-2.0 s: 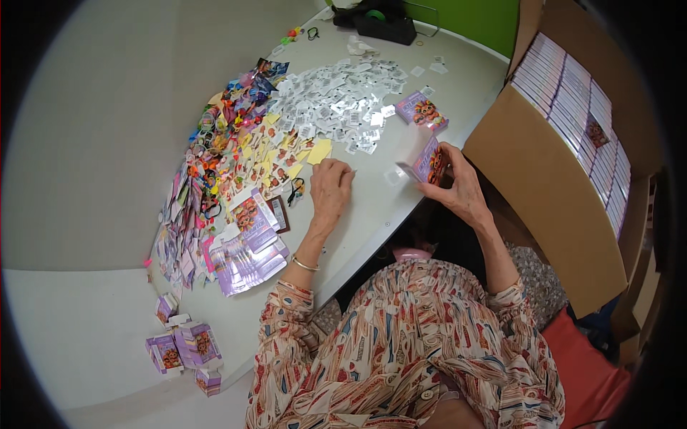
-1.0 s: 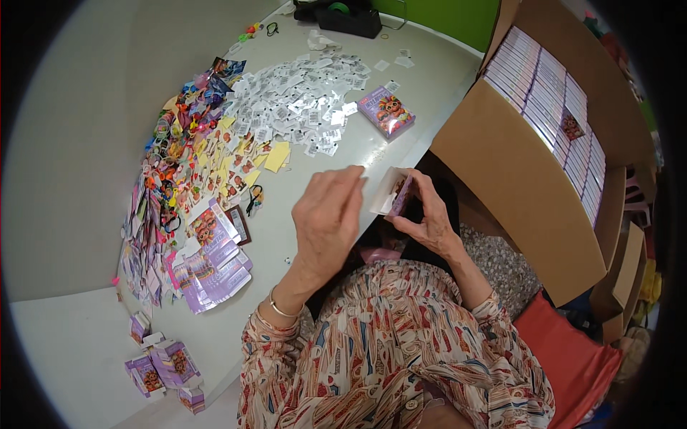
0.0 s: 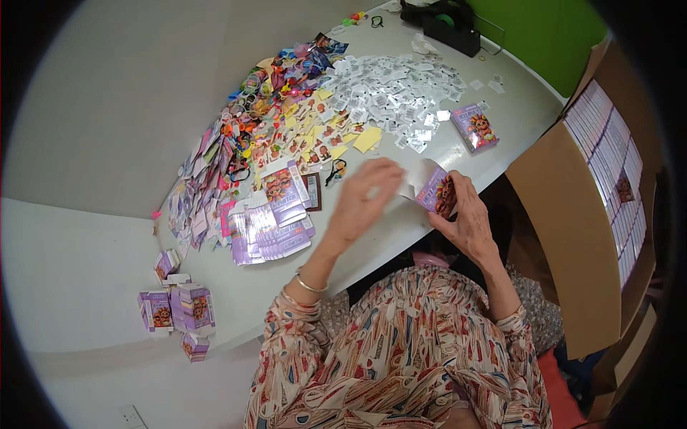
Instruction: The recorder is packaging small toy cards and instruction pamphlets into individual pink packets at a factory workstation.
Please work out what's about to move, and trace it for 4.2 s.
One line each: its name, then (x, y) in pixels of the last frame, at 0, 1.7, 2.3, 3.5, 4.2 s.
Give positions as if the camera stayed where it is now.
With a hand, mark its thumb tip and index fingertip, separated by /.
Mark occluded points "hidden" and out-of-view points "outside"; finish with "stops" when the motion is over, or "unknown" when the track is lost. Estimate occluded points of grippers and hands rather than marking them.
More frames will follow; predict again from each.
purple cartoon toy box: (434, 190) (414, 190) hidden (416, 195) (414, 193)
black cord bracelet with charm: (336, 171) (396, 182) hidden hidden hidden
left hand: (396, 185)/(392, 173) (389, 185)/(392, 173) (302, 205)/(285, 167) (224, 169)/(218, 172) (218, 158)/(211, 148)
right hand: (435, 215)/(452, 172) (414, 215)/(428, 175) unknown

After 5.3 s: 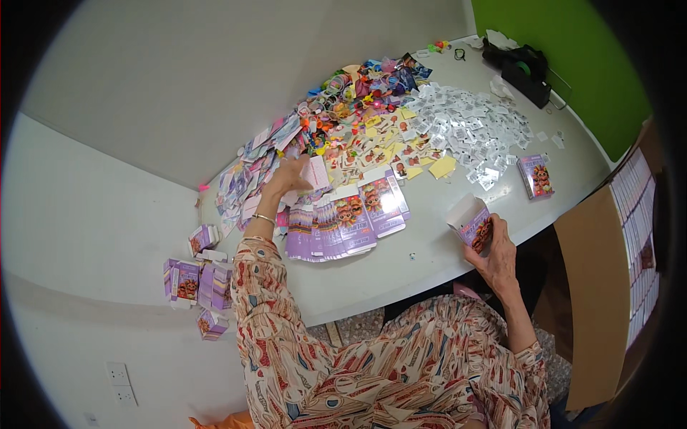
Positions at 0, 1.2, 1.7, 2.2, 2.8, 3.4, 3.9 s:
purple cartoon toy box: (476, 227) (473, 223) (473, 224) (474, 227) (482, 226) (481, 240) (484, 244)
pink printed card: (316, 173) (458, 186) (466, 203) (473, 211) (480, 221) (479, 234) (486, 234)
left hand: (307, 187)/(304, 161) (435, 185)/(431, 184) (444, 205)/(444, 202) (460, 225)/(467, 212) (469, 238)/(475, 210) (468, 244)/(471, 232) (475, 248)/(477, 241)
right hand: (468, 247)/(490, 214) (463, 245)/(491, 214) (462, 244)/(491, 213) (462, 245)/(489, 214) (465, 248)/(499, 207) (463, 257)/(500, 224) (465, 261)/(499, 228)

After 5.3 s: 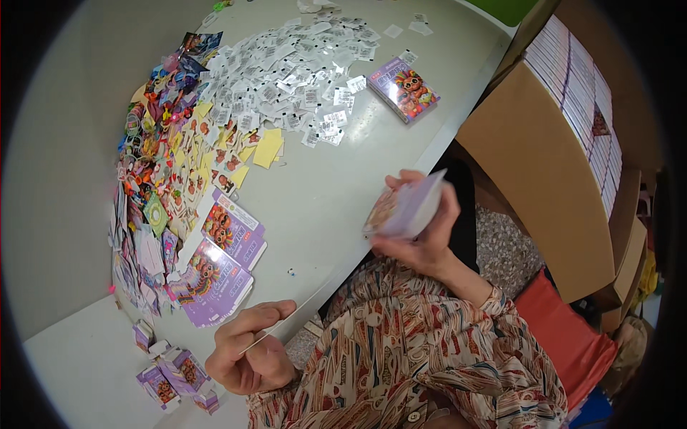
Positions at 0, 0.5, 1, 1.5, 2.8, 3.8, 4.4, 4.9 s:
purple cartoon toy box: (406, 208) (385, 226) (382, 224) (367, 174) (382, 196) (408, 193) (411, 191) (391, 187)
pink printed card: (281, 321) (304, 311) (364, 277) (271, 251) (311, 199) hidden hidden hidden
black cord bracelet with charm: hidden (386, 224) (390, 219) hidden hidden (312, 179) (313, 167) (300, 176)
yellow-backed cartoon sticker: hidden hidden hidden hidden hidden (325, 162) (325, 162) (305, 174)
left hand: (259, 347)/(238, 335) (257, 339)/(244, 328) (340, 315)/(322, 305) (237, 289)/(228, 282) (280, 223)/(275, 218) (308, 199)/(295, 181) (316, 169)/(309, 155) (289, 184)/(290, 172)
right hand: (369, 243)/(432, 180) (366, 248)/(400, 192) (369, 245)/(405, 198) (379, 206)/(375, 147) (391, 222)/(393, 168) (411, 222)/(424, 176) (411, 218)/(433, 169) (401, 217)/(412, 169)

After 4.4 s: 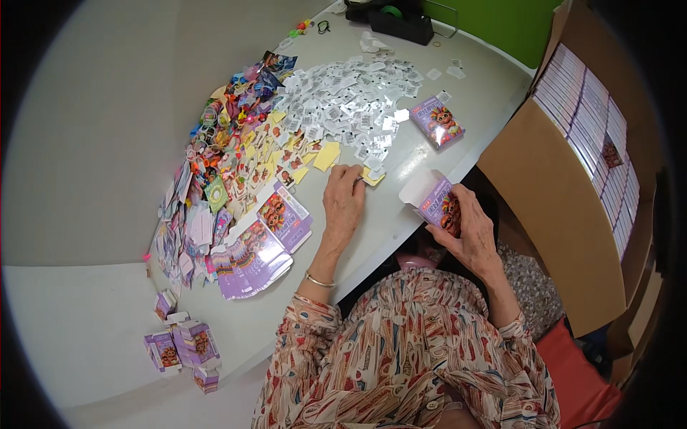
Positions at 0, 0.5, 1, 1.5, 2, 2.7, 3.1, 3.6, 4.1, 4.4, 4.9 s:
purple cartoon toy box: (436, 204) (420, 198) (400, 199) (399, 199) (403, 195) (397, 199) (400, 202) (421, 213) (401, 202) (400, 211) (414, 221)
black cord bracelet with charm: (360, 178) (349, 181) (369, 199) (366, 203) (369, 198) (373, 180) (386, 181) (410, 190) (407, 196) (405, 200) (417, 214)
yellow-backed cartoon sticker: (372, 177) (353, 179) (371, 182) (380, 183) (384, 175) (380, 183) hidden hidden hidden hidden hidden
left hand: (362, 181)/(358, 168) (339, 186)/(341, 177) (364, 190)/(367, 192) (366, 190)/(365, 175) (377, 209)/(360, 180) (360, 183)/(358, 171) (378, 202)/(381, 189) (407, 222)/(400, 201) (366, 210)/(354, 181) (370, 230)/(358, 194) (365, 230)/(364, 210)
right hand: (434, 228)/(454, 186) (426, 226)/(437, 184) (406, 229)/(414, 182) (404, 226)/(414, 183) (401, 219)/(417, 177) (397, 224)/(411, 181) (400, 225)/(415, 184) (412, 231)/(431, 196) (395, 227)/(427, 184) (394, 236)/(422, 195) (399, 242)/(424, 202)

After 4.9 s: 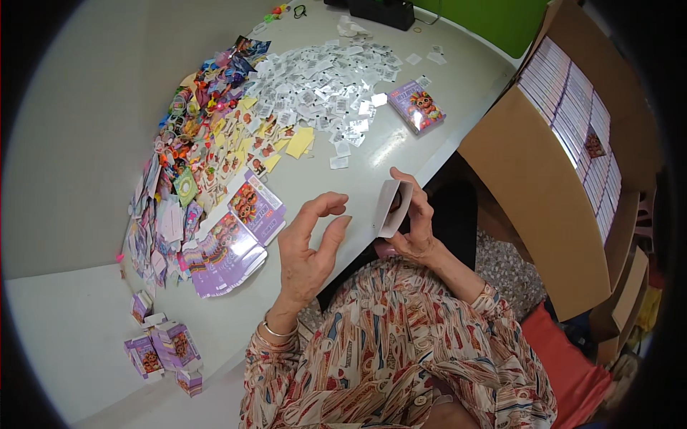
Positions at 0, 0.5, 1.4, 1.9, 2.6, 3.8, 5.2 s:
purple cartoon toy box: (393, 208) (394, 196) (360, 193) (355, 180) (352, 183) (359, 201) (353, 197)
left hand: (342, 219)/(340, 198) (331, 182)/(326, 175) (342, 190)/(341, 179) (222, 154)/(220, 156) (204, 151)/(199, 152) (191, 156)/(188, 150) (348, 210)/(347, 187)
right hand: (377, 231)/(403, 188) (379, 222)/(409, 185) (359, 212)/(372, 174) (356, 206)/(377, 162) (354, 206)/(375, 163) (347, 225)/(370, 183) (356, 226)/(363, 174)

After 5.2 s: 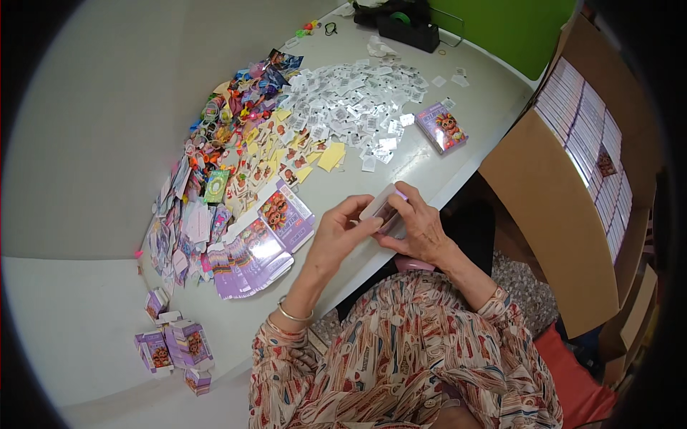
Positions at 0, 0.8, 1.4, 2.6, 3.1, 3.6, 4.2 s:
purple cartoon toy box: (384, 209) (392, 212) (394, 220) (454, 112) (463, 115) stops
purple cartoon toy box: (284, 214) (284, 214) (284, 214) (284, 214) (292, 207) (363, 194) (378, 218)
left hand: (378, 221)/(378, 200) (379, 211)/(377, 193) (382, 236)/(383, 206) (324, 235)/(297, 204) (279, 198)/(267, 187) (342, 193)/(333, 173) (360, 229)/(357, 197)
right hand: (383, 238)/(394, 189) (381, 230)/(398, 181) (381, 240)/(398, 184) (444, 125)/(464, 91) (347, 229)/(361, 178) (356, 217)/(384, 165) (373, 244)/(379, 208)

